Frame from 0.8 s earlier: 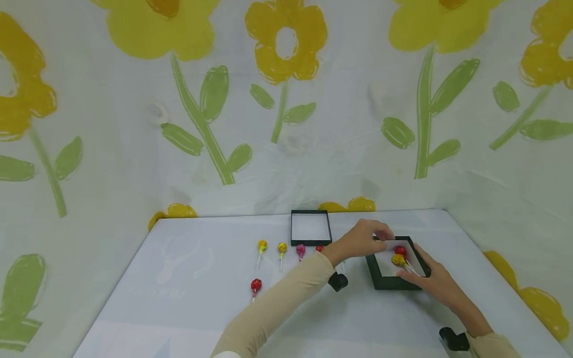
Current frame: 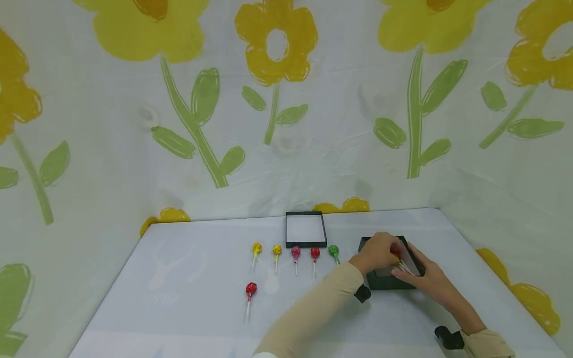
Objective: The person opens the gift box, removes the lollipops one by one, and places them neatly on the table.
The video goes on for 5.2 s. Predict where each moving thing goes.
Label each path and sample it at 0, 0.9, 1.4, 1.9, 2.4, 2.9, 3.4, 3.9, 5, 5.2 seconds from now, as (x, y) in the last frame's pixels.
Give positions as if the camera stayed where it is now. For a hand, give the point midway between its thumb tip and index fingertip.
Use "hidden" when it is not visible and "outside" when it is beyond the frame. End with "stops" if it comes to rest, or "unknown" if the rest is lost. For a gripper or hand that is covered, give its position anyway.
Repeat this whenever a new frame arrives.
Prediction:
yellow-orange lollipop with white stick: (401, 262) (399, 260) (397, 252) (396, 244) (385, 239) (368, 240) (355, 257) (342, 265) (318, 274) (313, 274)
left hand: (399, 257) (399, 261) (398, 251) (395, 242) (385, 235) (369, 237) (356, 255) (344, 260) (318, 270) (313, 272)

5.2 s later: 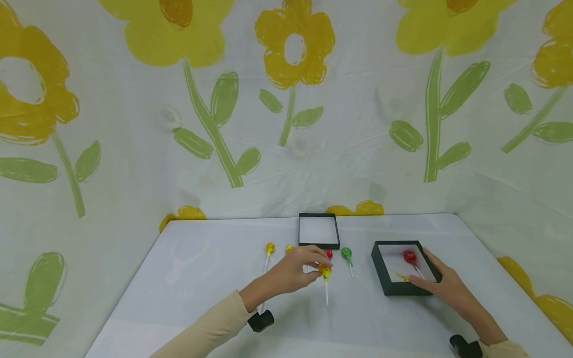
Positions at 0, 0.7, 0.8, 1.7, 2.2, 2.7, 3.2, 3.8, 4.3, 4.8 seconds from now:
yellow-orange lollipop with white stick: (326, 274) (308, 283) (304, 284) (289, 290) stops
left hand: (326, 272) (308, 281) (304, 282) (290, 289) (288, 290) (286, 289) (289, 291) (291, 287) (288, 281) (297, 273)

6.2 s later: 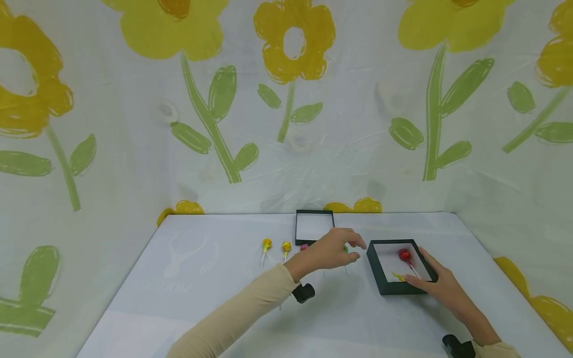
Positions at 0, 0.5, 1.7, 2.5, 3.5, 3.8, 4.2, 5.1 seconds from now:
yellow lollipop with yellow-wrapped stick: (399, 276) (399, 276) hidden hidden (406, 248) (400, 245) (392, 247) (372, 263)
left hand: (361, 255) (379, 255) (406, 275) (408, 281) (410, 248) (405, 244) (397, 246) (376, 260)

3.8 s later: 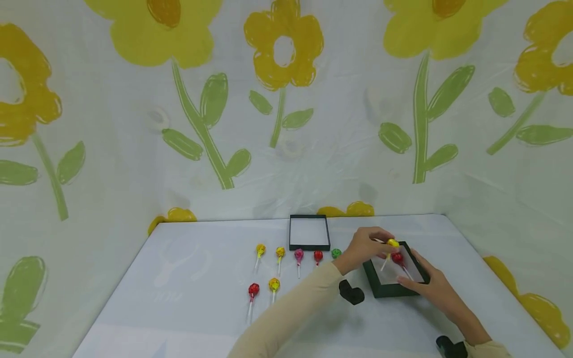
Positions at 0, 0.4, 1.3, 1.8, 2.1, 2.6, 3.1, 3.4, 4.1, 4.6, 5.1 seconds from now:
yellow lollipop with yellow-wrapped stick: (391, 247) (384, 249) (365, 265) (356, 270) (351, 273) (341, 279) (329, 282) (322, 281) (307, 280) (300, 282) (301, 286)
left hand: (396, 246) (388, 247) (368, 262) (358, 268) (354, 271) (343, 275) (331, 277) (323, 277) (307, 275) (302, 279) (303, 284)

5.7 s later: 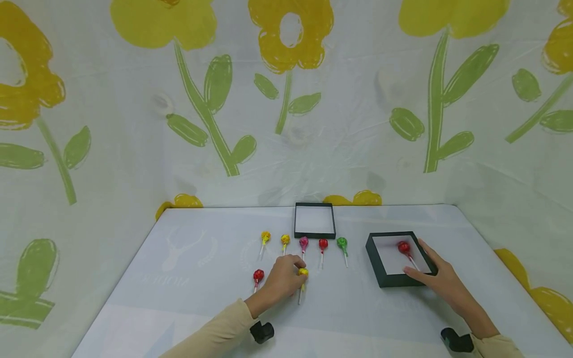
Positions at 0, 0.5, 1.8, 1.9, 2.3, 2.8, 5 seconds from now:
left hand: (306, 275) (306, 275) (310, 254) (312, 252) (326, 249) (347, 245) unknown

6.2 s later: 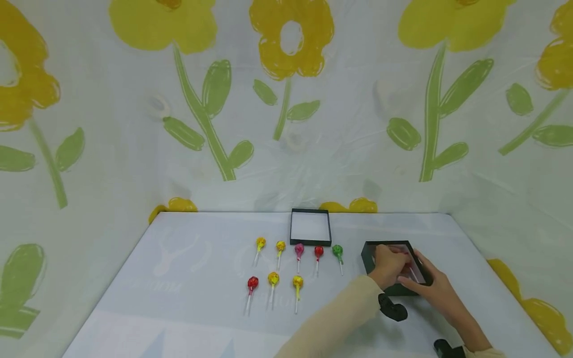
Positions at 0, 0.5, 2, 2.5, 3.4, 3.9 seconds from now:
red lollipop: (407, 261) (410, 255) (390, 230) (378, 238) (349, 258) (339, 270)
left hand: (409, 257) (412, 252) (391, 219) (379, 229) (351, 249) (340, 259)

